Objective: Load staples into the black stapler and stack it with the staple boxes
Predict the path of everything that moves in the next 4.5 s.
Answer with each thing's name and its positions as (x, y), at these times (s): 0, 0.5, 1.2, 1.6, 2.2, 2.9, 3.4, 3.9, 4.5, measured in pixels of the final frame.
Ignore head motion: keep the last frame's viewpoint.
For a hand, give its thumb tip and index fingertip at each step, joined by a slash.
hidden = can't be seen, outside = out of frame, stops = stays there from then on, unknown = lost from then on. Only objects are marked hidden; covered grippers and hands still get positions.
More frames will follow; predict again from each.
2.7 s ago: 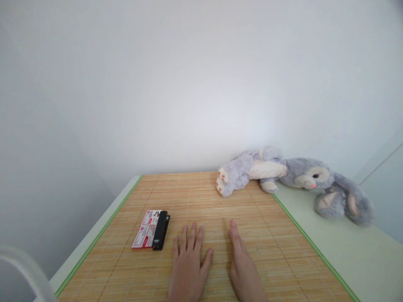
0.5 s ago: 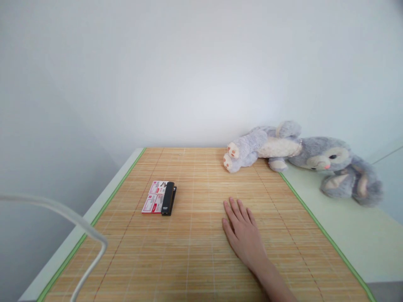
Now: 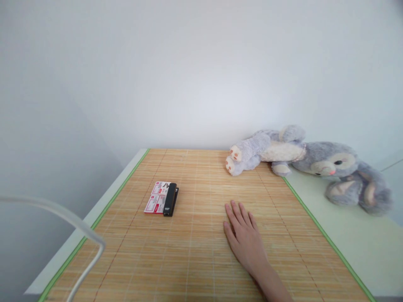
black stapler: (171, 200) (171, 200) (171, 200) (196, 195) (215, 202) (226, 204) stops
red and white staple box: (160, 205) (160, 205) (160, 205) (160, 205) (160, 205) (158, 205) (194, 210) (214, 228) (218, 229)

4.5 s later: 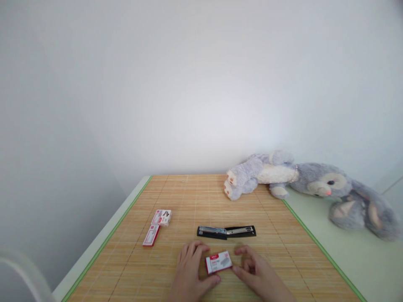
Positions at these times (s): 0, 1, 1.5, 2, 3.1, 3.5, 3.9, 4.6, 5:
black stapler: (226, 232) (226, 232) (226, 232) (226, 232) (225, 245) (224, 246) (227, 243) (218, 243) (229, 232)
left hand: (218, 280)/(214, 255) (208, 276)/(208, 257) (209, 277)/(210, 258) (206, 248)/(203, 235) (213, 256)/(211, 244) (212, 256)/(211, 244) (214, 255)/(212, 242) (200, 254)/(207, 244) (214, 285)/(238, 261)
right hand: (231, 266)/(230, 257) (220, 257)/(217, 259) (235, 261)/(231, 250) (229, 267)/(222, 257) (222, 247)/(216, 242) (228, 256)/(219, 244) (241, 238)/(241, 236) (222, 248)/(222, 242) (232, 237)/(235, 236)

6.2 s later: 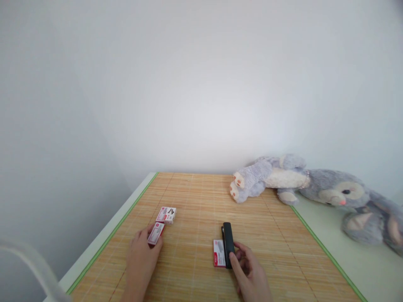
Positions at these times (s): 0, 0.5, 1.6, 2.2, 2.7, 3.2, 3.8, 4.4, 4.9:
black stapler: (229, 245) (228, 244) (229, 246) (229, 245) (229, 245) (229, 245) (228, 246) (286, 242) (289, 239)
red and white staple box: (219, 253) (219, 253) (219, 253) (219, 253) (219, 253) (219, 253) hidden hidden (281, 252)
red and white staple box: (156, 233) (218, 250) (222, 259) (222, 259) (222, 259) (222, 259) hidden hidden (282, 249)
red and white staple box: (162, 214) (162, 214) (153, 220) (220, 249) (219, 249) (219, 249) (218, 251) (277, 242) (283, 245)
small white box with black picture: (171, 215) (171, 215) (171, 215) (171, 215) (171, 215) (216, 227) (217, 230) (267, 225) (271, 225)
left hand: (162, 235)/(157, 225) (223, 259)/(210, 232) (161, 227)/(157, 210) (220, 266)/(226, 235) (166, 207)/(163, 206) (216, 224)/(215, 221) (217, 247)/(210, 233) (287, 254)/(262, 227) (273, 257)/(269, 224)
right hand: (233, 252)/(233, 244) (237, 252)/(234, 244) (237, 252)/(234, 244) (236, 251)/(233, 245) (222, 268)/(236, 236) (222, 268)/(228, 237) (226, 271)/(227, 239) (289, 264)/(281, 232) (291, 264)/(288, 233)

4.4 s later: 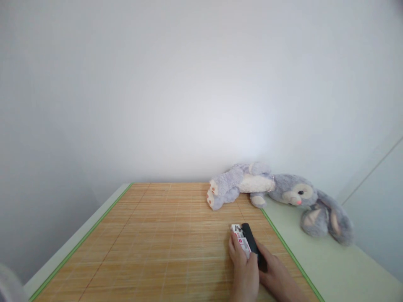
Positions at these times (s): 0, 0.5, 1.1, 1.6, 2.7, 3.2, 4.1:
left hand: (252, 258)/(233, 233) (239, 262)/(238, 229) (179, 268)/(176, 243) (188, 270)/(183, 242) stops
right hand: (254, 267)/(249, 236) (256, 266)/(255, 236) (233, 280)/(232, 252) (201, 267)/(206, 243) unknown

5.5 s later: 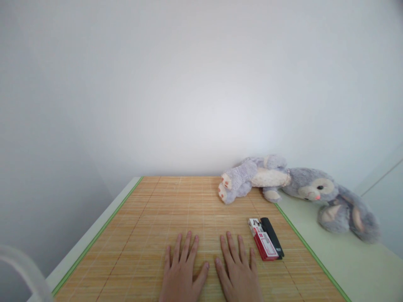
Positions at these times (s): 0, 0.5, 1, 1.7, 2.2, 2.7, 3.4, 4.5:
black stapler: (272, 238) (272, 238) (272, 238) (272, 238) (272, 238) (226, 240) (231, 242) (231, 235)
red and white staple box: (263, 249) (263, 249) (263, 249) (263, 249) (263, 249) (263, 249) (263, 249) (207, 258)
red and white staple box: (264, 247) (264, 247) (264, 247) (264, 247) (264, 247) (232, 245) (190, 242) (173, 246)
red and white staple box: (267, 244) (267, 244) (267, 244) (267, 244) (267, 244) (217, 241) (187, 236) (184, 219)
small white box with black picture: (255, 226) (255, 226) (255, 226) (255, 226) (255, 226) (217, 228) (210, 232) (210, 232)
left hand: (204, 263)/(199, 238) (204, 263)/(198, 238) (201, 263)/(198, 239) (201, 262)/(199, 238) (261, 252)/(248, 232) (223, 240)/(217, 226) (192, 238)/(185, 219) (207, 270)/(211, 246)
right hand: (217, 260)/(221, 237) (217, 261)/(221, 237) (218, 261)/(221, 238) (221, 261)/(222, 236) (284, 225)/(286, 210) (228, 238)/(229, 224) (233, 242)/(238, 226) (230, 238)/(229, 226)

